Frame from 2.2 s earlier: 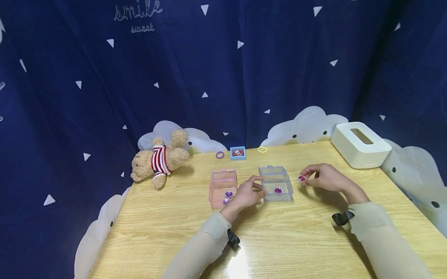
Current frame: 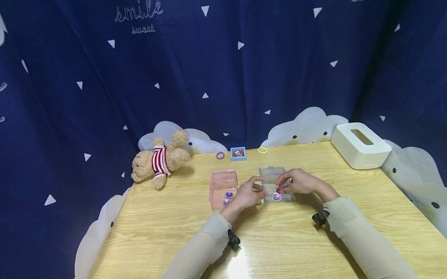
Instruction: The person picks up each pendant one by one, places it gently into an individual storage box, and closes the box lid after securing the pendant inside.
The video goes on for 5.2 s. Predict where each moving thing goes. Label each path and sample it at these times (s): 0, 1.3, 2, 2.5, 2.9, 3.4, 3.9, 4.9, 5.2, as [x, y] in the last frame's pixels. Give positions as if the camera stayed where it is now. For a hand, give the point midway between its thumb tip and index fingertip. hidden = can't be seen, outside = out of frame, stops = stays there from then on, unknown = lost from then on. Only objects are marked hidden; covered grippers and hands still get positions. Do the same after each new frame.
right hand: [281, 189] [288, 169] [287, 168] [288, 164] [288, 165] [291, 165] [292, 168] [291, 177] [291, 179]

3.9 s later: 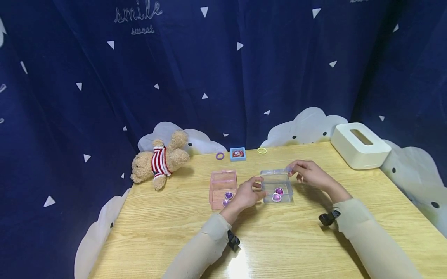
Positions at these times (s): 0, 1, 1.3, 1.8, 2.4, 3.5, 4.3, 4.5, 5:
left hand: [267, 186] [267, 185] [267, 186] [267, 185] [267, 185] [257, 184] [233, 183] [230, 183] [219, 185]
right hand: [291, 168] [291, 177] [291, 179] [292, 181] [291, 180] [284, 169] [265, 170] [259, 172] [245, 174]

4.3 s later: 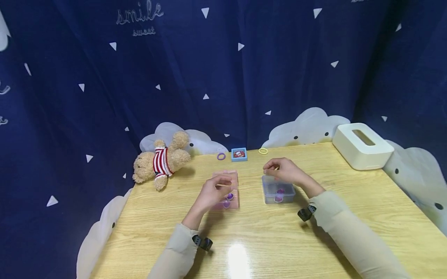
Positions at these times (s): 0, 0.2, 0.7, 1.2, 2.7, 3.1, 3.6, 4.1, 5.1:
left hand: [234, 183] [231, 184] [220, 185] [213, 187] [214, 194] stops
right hand: [266, 171] [260, 172] [246, 175] [241, 175] [237, 173] [237, 175] [238, 174] [237, 173] [238, 185]

